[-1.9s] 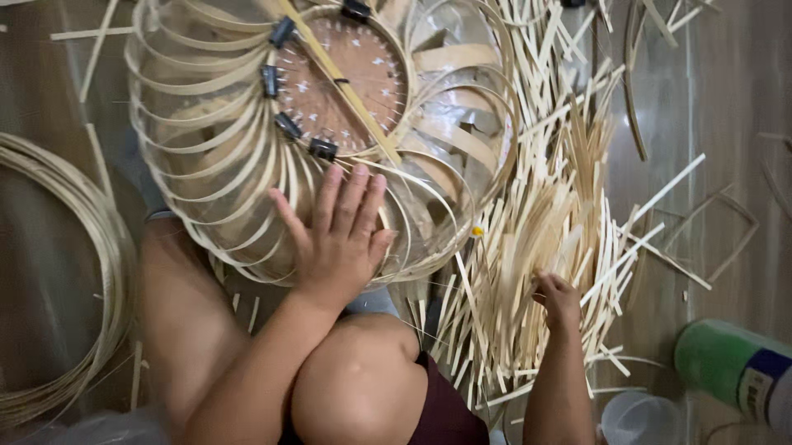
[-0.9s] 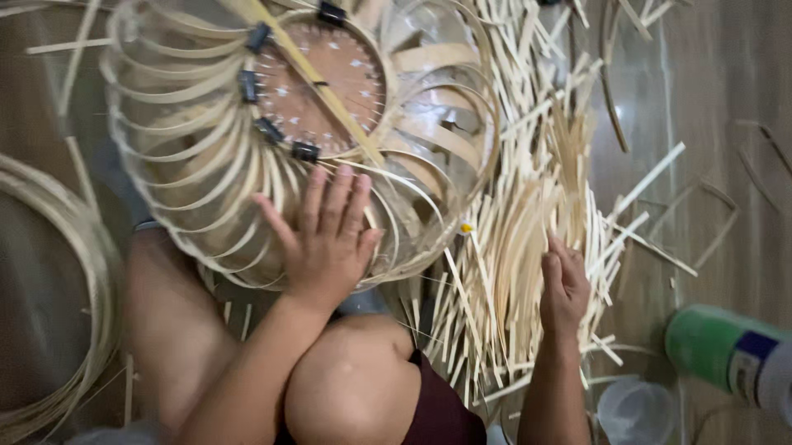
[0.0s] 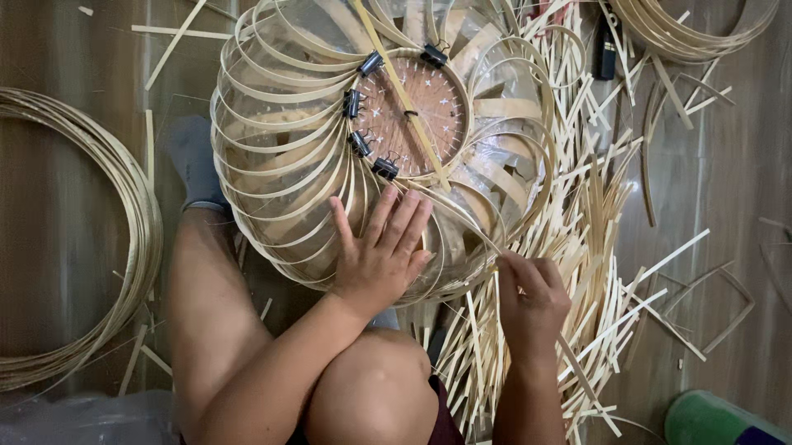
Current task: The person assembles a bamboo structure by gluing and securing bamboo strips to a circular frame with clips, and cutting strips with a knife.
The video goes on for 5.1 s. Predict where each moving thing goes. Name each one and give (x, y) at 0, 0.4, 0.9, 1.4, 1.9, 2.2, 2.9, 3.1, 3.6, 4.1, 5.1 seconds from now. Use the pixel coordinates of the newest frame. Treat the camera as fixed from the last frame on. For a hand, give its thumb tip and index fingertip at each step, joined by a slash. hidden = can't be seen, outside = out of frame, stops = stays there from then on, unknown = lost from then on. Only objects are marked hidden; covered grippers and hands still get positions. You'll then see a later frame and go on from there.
long thin bamboo strip: (510, 266) (494, 253) (487, 241) (482, 226) (479, 223) (479, 222) (481, 218) (482, 213) stops
right hand: (503, 259)/(507, 252) (482, 246)/(484, 235) (472, 226)/(474, 211) (466, 214)/(463, 204) (468, 214)/(462, 202) (468, 213)/(464, 203) (465, 211)/(460, 195) (465, 211)/(463, 195) (466, 204)/(462, 195) (460, 208)/(451, 192) (463, 209)/(454, 186)

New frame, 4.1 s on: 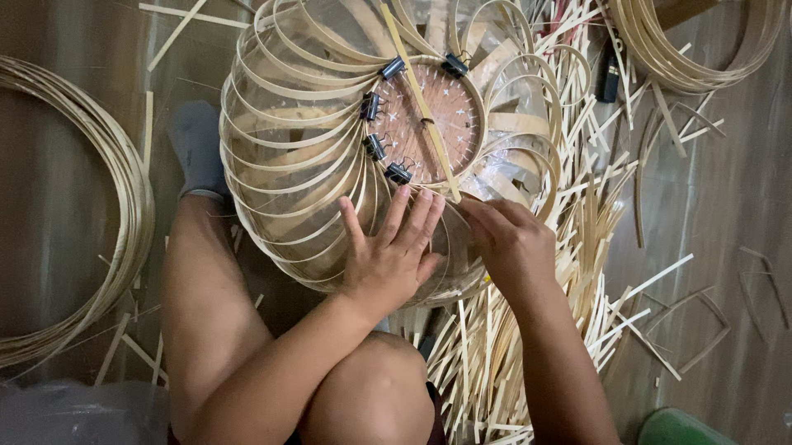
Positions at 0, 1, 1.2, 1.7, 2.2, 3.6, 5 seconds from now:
long thin bamboo strip: (495, 225) (494, 222) (495, 223) (500, 240) (496, 239) (504, 232) (539, 274)
right hand: (473, 218)/(467, 202) (477, 219)/(470, 195) (478, 210)/(471, 193) (462, 218)/(464, 207) (465, 210)/(466, 203) (472, 206)/(473, 201) (478, 292)/(501, 284)

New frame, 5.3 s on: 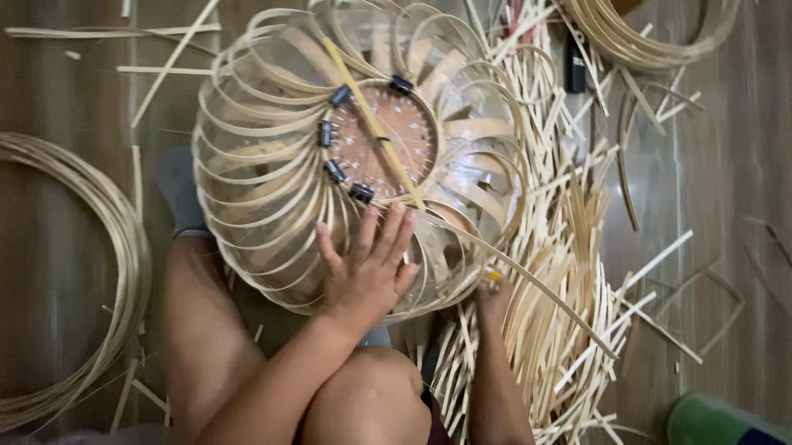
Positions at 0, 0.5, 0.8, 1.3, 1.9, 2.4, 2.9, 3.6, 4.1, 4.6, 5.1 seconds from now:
long thin bamboo strip: (517, 267) (527, 279) (519, 271) (521, 280) (521, 280) (519, 281) (527, 271) (547, 288) (542, 279) (540, 275) (530, 258)
small glue bottle with yellow nozzle: (493, 278) (730, 354) (516, 282) (455, 263) (458, 260) (467, 257) (503, 170) (398, 128) (383, 127) stops
black binder clip: (401, 84) (401, 84) (401, 84) (401, 84) (401, 84) (401, 84) (401, 84) (401, 84) (428, 69) (446, 46) (393, 189)
left hand: (414, 263)/(411, 215) (423, 265)/(416, 217) (427, 267)/(422, 218) (430, 262)/(421, 216) (430, 261)/(423, 212) (430, 259)/(421, 209) (433, 255)/(426, 207) (433, 257)/(428, 210) (439, 261)/(431, 210) (438, 258)/(429, 208) (434, 255)/(428, 209)
right hand: (478, 273)/(491, 265) (707, 360)/(729, 344) (513, 294)/(533, 266) (451, 266)/(470, 244) (454, 262)/(473, 239) (461, 257)/(481, 237) (499, 186)/(508, 149) (392, 145)/(404, 106) (431, 78)/(447, 49) (460, 38)/(454, 39) (403, 191)/(401, 176)

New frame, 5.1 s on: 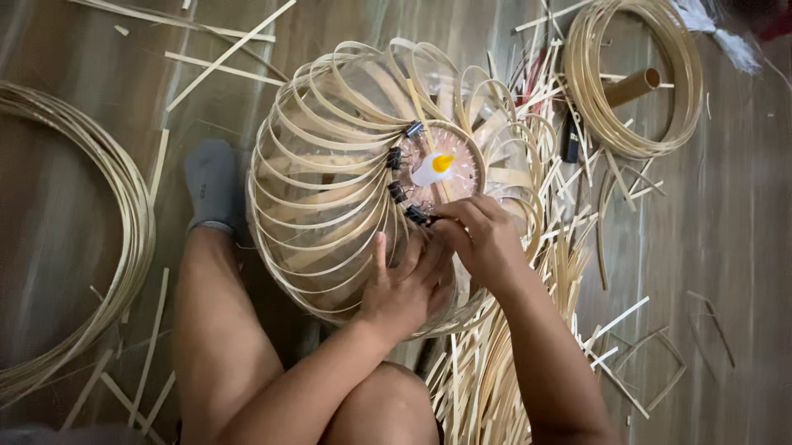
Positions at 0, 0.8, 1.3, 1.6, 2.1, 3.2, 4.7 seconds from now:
long thin bamboo strip: (535, 297) hidden hidden hidden (509, 282) (469, 358) (447, 275)
left hand: (447, 287)/(449, 245) (445, 283)/(448, 246) (442, 284)/(446, 242) (443, 286)/(445, 243) (441, 286)/(445, 244) (279, 283)/(257, 265) (303, 309)/(275, 277)
right hand: (441, 223)/(442, 210) (437, 220)/(437, 209) (436, 218)/(436, 207) (435, 218)/(435, 203) (456, 199)/(466, 174) outside (381, 341)/(385, 340)

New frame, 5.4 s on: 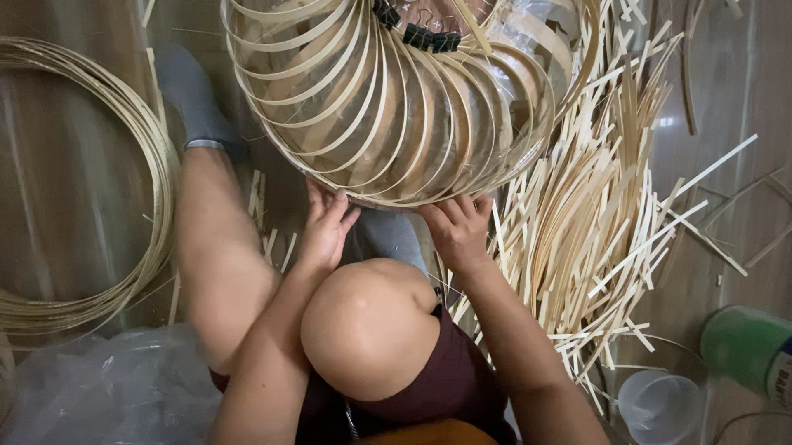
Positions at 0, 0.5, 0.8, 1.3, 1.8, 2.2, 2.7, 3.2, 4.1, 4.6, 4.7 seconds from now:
round bamboo lampshade frame: (408, 49) (412, 44) (412, 38) (418, 30) (435, 32) (432, 32) (442, 15) outside (402, 28) stops
long thin bamboo strip: (493, 124) (497, 124) (488, 129) (464, 129) (469, 133) (469, 133) (469, 133) hidden hidden hidden hidden
left hand: (340, 195)/(309, 173) (339, 193)/(309, 171) (335, 193)/(307, 171) (335, 188)/(307, 164) (333, 188)/(309, 164) (334, 189)/(309, 162) (332, 185)/(321, 157) (268, 140)/(278, 125) (282, 114)/(239, 90) (383, 68)/(365, 49) (376, 60)/(366, 55)
right hand: (422, 209)/(424, 204) (426, 213)/(422, 203) (441, 210)/(438, 201) (431, 231)/(434, 210) (463, 218)/(476, 198) (483, 188)/(486, 192) (546, 161)/(542, 159) (518, 141)/(507, 133) (483, 197)/(473, 194) (534, 175)/(519, 176) (564, 156)/(548, 154)

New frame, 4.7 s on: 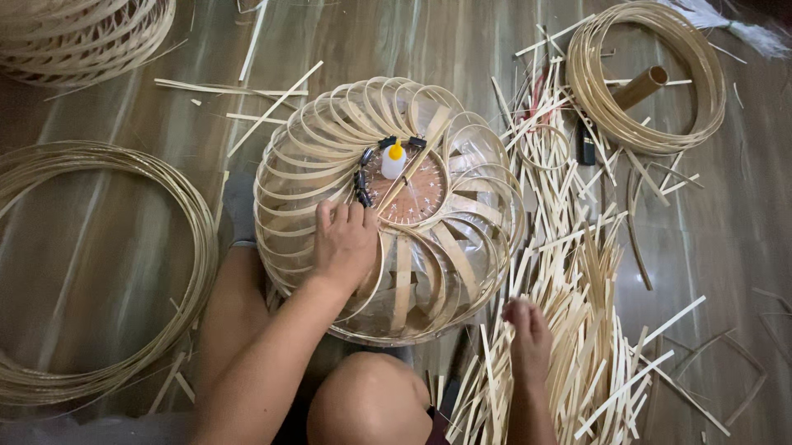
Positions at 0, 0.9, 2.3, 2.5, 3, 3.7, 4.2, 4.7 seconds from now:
small bunch of bamboo strips: hidden hidden hidden hidden (562, 367) (577, 368) (570, 298) (462, 269)
left hand: (374, 222)/(369, 218) (369, 225)/(361, 221) (365, 227)/(353, 228) (374, 241)/(356, 223) (350, 264)/(344, 241) (396, 269)/(407, 244) stops
right hand: (522, 308)/(511, 305) (436, 146)/(433, 137) (449, 159)/(451, 134) (504, 212)/(511, 189) (521, 390)/(532, 405) (548, 393)/(555, 411) (538, 354)/(543, 348) (469, 319)/(480, 311)

